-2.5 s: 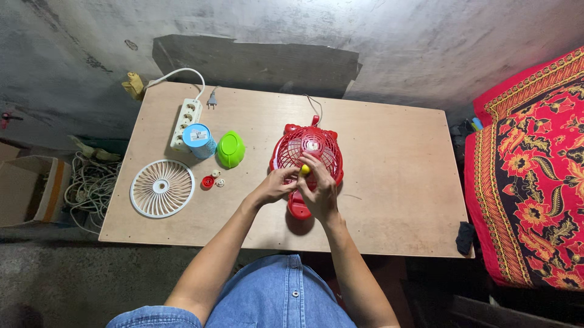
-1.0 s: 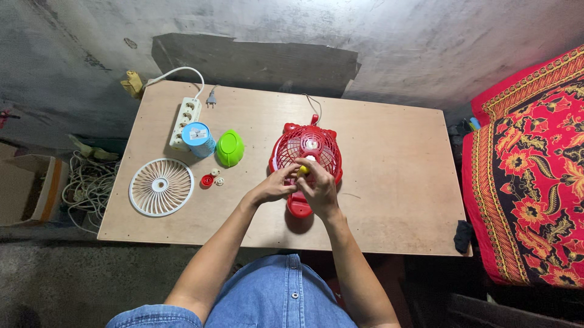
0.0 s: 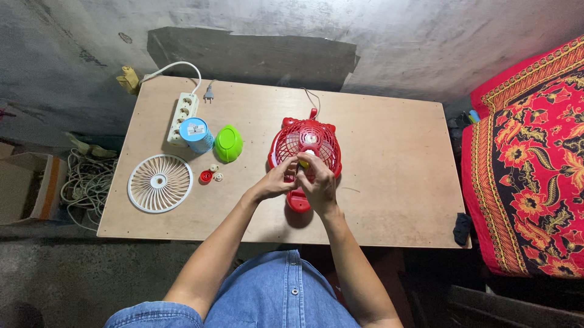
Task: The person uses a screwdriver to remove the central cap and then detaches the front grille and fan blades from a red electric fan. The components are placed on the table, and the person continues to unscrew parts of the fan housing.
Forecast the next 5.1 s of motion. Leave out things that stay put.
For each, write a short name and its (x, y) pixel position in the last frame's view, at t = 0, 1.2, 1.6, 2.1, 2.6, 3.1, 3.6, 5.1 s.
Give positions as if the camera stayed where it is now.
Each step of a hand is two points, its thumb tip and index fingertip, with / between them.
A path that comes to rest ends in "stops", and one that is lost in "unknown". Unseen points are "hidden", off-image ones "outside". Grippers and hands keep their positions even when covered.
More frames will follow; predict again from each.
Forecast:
screwdriver with black and yellow handle: (301, 167) (313, 176) (340, 167) (361, 157) (356, 159) (376, 176) stops
red electric fan body: (305, 157) (305, 157) (305, 157) (305, 157) (305, 157) (305, 157) (313, 152) (324, 117)
left hand: (298, 183)/(303, 160) (295, 165)/(301, 162) (329, 160)/(335, 153) (352, 168)/(356, 143) (351, 166)/(355, 142) (315, 139)/(309, 122) (277, 172)/(278, 144) (285, 149)/(289, 121)
right hand: (300, 169)/(300, 154) (311, 183)/(325, 164) (340, 176)/(344, 170) (357, 168)/(361, 164) (353, 170)/(359, 161) (346, 165)/(352, 158) (339, 165)/(339, 160) (343, 155)/(354, 140)

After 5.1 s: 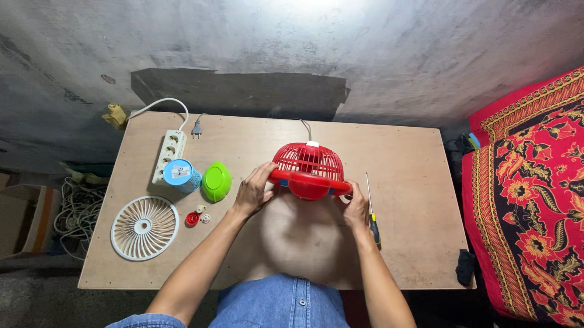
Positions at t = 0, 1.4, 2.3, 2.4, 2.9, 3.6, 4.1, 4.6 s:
red electric fan body: (308, 166) (298, 192) stops
red and blue Mario front grille: (309, 188) (297, 193) (299, 192) (299, 193) (299, 192) (315, 179) (337, 166) (325, 155)
left hand: (271, 192)/(274, 164) (277, 171)/(270, 159) (279, 168)/(273, 157) (280, 170)/(274, 157) (283, 164)/(279, 150) (295, 154)/(282, 130) (309, 168)/(291, 145) (296, 164)/(281, 143)
right hand: (334, 194)/(346, 178) (327, 186)/(335, 176) (325, 183)/(336, 172) (327, 183)/(337, 170) (324, 178)/(334, 171) (349, 187)/(361, 176) (369, 178)/(376, 170) (355, 162)/(366, 156)

